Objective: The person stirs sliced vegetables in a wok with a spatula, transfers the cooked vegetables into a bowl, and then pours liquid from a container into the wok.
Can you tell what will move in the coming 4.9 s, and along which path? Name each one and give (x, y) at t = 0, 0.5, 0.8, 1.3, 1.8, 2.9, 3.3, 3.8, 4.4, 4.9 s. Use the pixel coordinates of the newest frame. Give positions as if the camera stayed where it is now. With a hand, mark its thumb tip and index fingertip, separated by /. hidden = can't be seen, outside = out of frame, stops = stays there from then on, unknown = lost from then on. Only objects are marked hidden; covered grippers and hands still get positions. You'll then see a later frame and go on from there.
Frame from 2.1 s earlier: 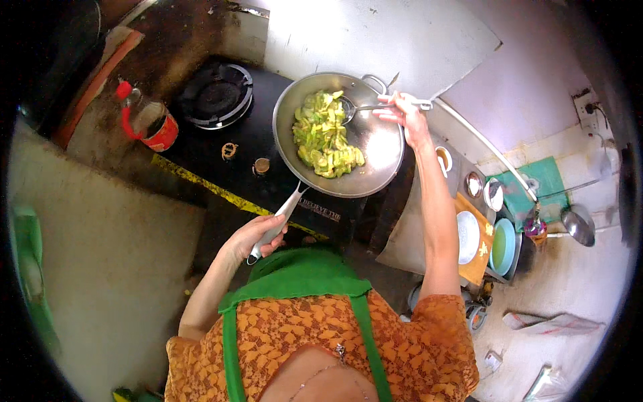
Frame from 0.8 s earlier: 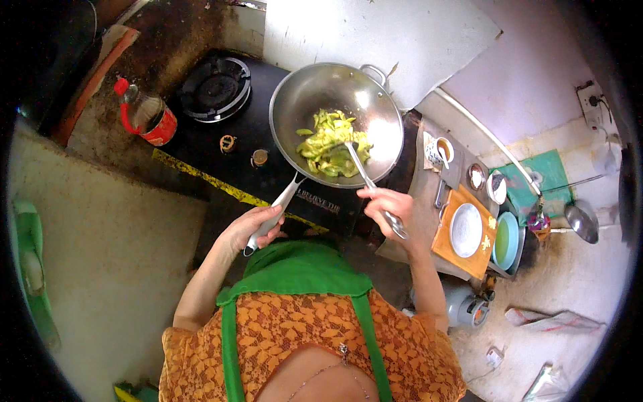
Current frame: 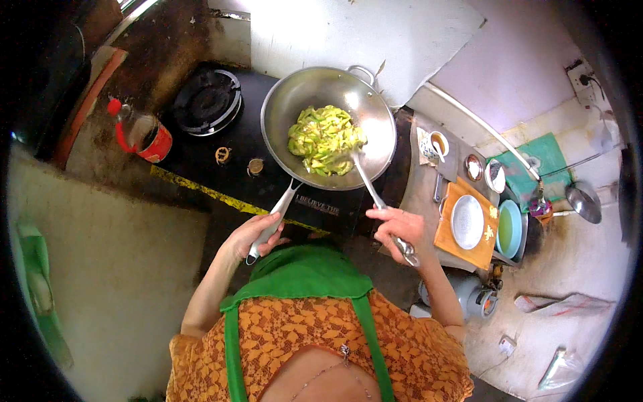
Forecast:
metal spatula: (370, 187) (381, 129) (352, 95) (339, 103) (319, 105) (358, 189) (371, 160) (364, 177) stops
sliced green vegetables: (325, 139) (325, 133) (321, 132) (312, 133) (327, 139) (327, 129) (324, 130) stops
right hand: (376, 232)/(383, 232) (374, 131)/(379, 135) (348, 80)/(353, 89) (333, 130)/(335, 125) (324, 83)/(323, 92) (377, 227)/(367, 218) (384, 199)/(385, 176) (385, 209)/(378, 189) (378, 218)/(380, 194) (376, 217)/(378, 194)

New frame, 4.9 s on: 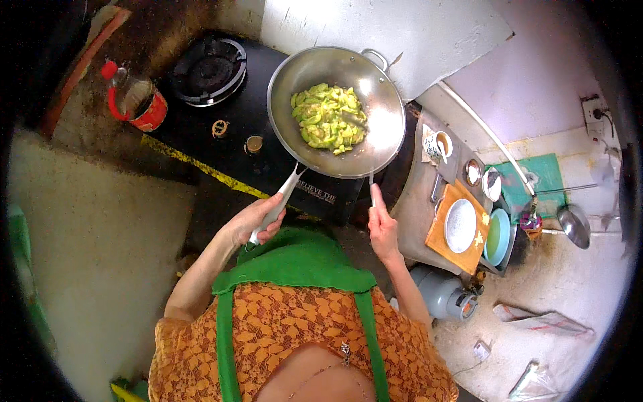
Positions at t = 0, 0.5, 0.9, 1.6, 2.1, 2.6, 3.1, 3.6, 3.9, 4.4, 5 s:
steel wok with long handle: (336, 113) (336, 113) (335, 114) (334, 113) (334, 114) (335, 113) (336, 112) (333, 111) (330, 114) (410, 183) (476, 263)
metal spatula: (371, 169) (371, 171) (357, 168) (356, 173) (357, 173) (365, 173) (392, 163) (345, 100) (344, 132) (420, 151) (468, 229)
sliced green vegetables: (328, 118) (328, 118) (326, 118) (327, 116) (326, 117) (327, 116) (328, 118) (324, 118) (325, 126) (424, 199) (445, 238)
left hand: (279, 193)/(277, 219) (280, 189)/(279, 216) (279, 193)/(279, 219) (280, 194)/(279, 219) (278, 195)/(279, 220) (278, 196)/(278, 220) (286, 198)/(284, 205) (293, 209)/(287, 206) (286, 211)/(278, 206) (323, 283)/(319, 275) (402, 335)/(395, 329)
right hand: (374, 212)/(379, 189) (369, 215)/(374, 192) (363, 207)/(364, 182) (368, 208)/(365, 184) (370, 207)/(367, 183) (378, 213)/(378, 188) (389, 206)/(396, 180) (351, 123)/(351, 104) (378, 169)/(364, 147) (440, 189)/(437, 164) (477, 254)/(480, 239)

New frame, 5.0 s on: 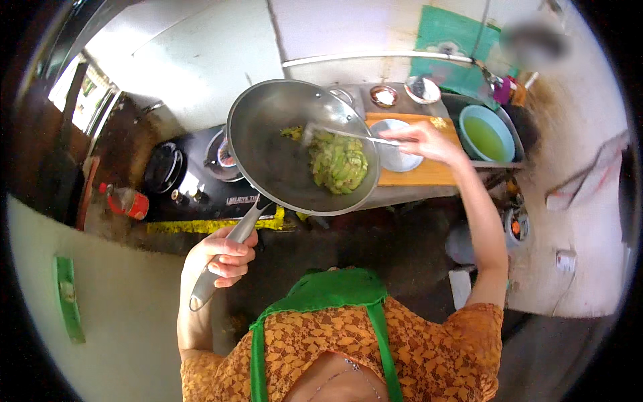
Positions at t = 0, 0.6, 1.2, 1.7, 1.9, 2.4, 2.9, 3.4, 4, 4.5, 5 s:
steel wok with long handle: (302, 148) (348, 142) (399, 129) (399, 119) (399, 118) (407, 113) (405, 114) (412, 107) (403, 100) stops
metal spatula: (356, 136) (400, 139) (407, 136) (423, 129) (424, 127) (419, 144) (432, 134) (401, 132) (410, 121) (406, 135) (404, 117)
sliced green vegetables: (337, 161) (364, 163) (367, 162) (372, 155) (374, 155) (371, 151) (373, 152) (373, 152) (387, 149) stops
left hand: (243, 249)/(237, 245) (283, 237)/(276, 234) (353, 196)/(349, 198) (369, 185)/(365, 185) (374, 186)/(364, 188) (381, 177)/(378, 180) (382, 181)/(380, 183) (389, 172)/(385, 170) (378, 154)/(374, 155) (391, 163)/(383, 161) (387, 163)/(381, 159)
right hand: (400, 151)/(382, 134) (431, 155)/(416, 139) (432, 146)/(420, 137) (452, 143)/(440, 134) (452, 142)/(441, 131) (446, 153)/(433, 142) (458, 147)/(449, 136) (428, 146)/(418, 136) (439, 132)/(428, 120) (436, 139)/(421, 132) (433, 108)/(419, 107)

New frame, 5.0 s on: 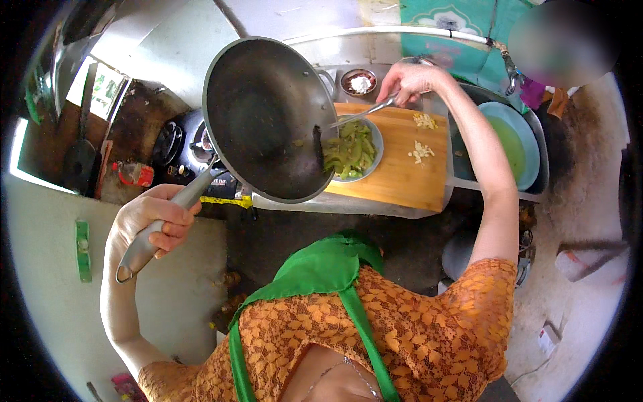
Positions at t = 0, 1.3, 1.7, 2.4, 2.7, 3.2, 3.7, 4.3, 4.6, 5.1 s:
steel wok with long handle: (269, 120) (265, 124) (257, 129) (239, 140) (238, 143) (230, 130) (267, 115) (484, 103) (510, 111) (506, 105)
metal spatula: (360, 115) (380, 156) (377, 118) (391, 156) (382, 159) (389, 167) (377, 160) (396, 165) stops
left hand: (187, 217)/(187, 211) (181, 193)/(180, 196) (172, 214)/(166, 215) (171, 231)/(165, 234) (173, 222)/(170, 226) (170, 203)/(171, 204) (176, 231)/(181, 222) (435, 177)/(429, 176) (473, 179)/(472, 175) (476, 177)/(474, 171)
right hand: (403, 104)/(385, 103) (424, 182)/(410, 163) (403, 149)/(395, 134) (434, 194)/(425, 172) (419, 195)/(411, 173) (422, 207)/(426, 186) (414, 172)/(409, 163) (502, 79)/(508, 77) (509, 79)/(507, 76) (509, 74)/(516, 79)

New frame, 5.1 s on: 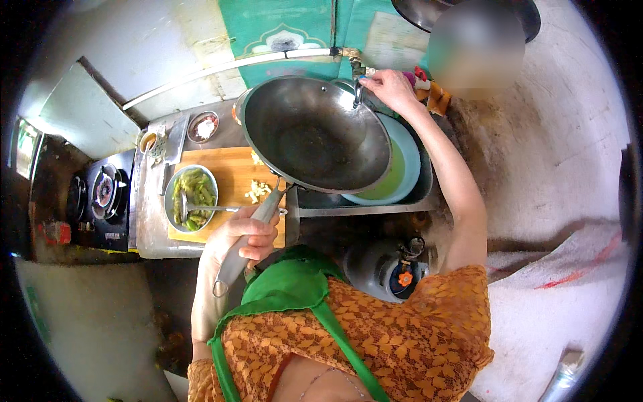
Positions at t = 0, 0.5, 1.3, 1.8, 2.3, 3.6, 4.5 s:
steel wok with long handle: (315, 135) (289, 144) (83, 236) (71, 217) (78, 198) stops
left hand: (269, 229)/(272, 220) (247, 233)/(248, 231) (108, 317)/(108, 311) (87, 272)/(87, 269) (87, 251)/(89, 249) (98, 270)/(101, 264) (95, 270)/(97, 262)
right hand: (362, 82)/(376, 86) (380, 83)/(385, 108) (154, 309)/(159, 308) (116, 270)/(122, 275) (104, 251)/(111, 255) (92, 265)/(93, 259) (90, 262)/(93, 258)

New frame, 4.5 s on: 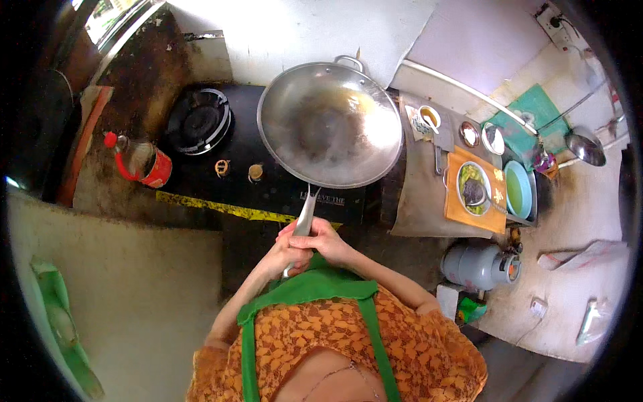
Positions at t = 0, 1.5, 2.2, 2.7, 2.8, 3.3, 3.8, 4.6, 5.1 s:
metal spatula: (489, 200) (489, 200) (489, 200) (489, 200) (489, 200) (479, 200) (495, 199) (508, 221) (507, 212)
sliced green vegetables: (472, 187) (472, 187) (472, 187) (472, 187) (472, 187) (472, 187) (483, 191) (495, 192) (491, 191)
left hand: (308, 253)/(310, 241) (267, 211)/(287, 226) (352, 262)/(348, 260) (424, 177)/(418, 176) (426, 185)/(421, 185) (421, 206)/(418, 208) (438, 235)/(434, 235) (429, 243)/(426, 244) (429, 243)/(427, 244)
right hand: (293, 240)/(287, 232) (347, 253)/(345, 244) (406, 279)/(406, 274) (428, 279)/(429, 275) (441, 271)/(442, 269) (489, 209)/(491, 202) (498, 224)/(495, 219) (516, 247)/(513, 232) (509, 241)/(507, 224)

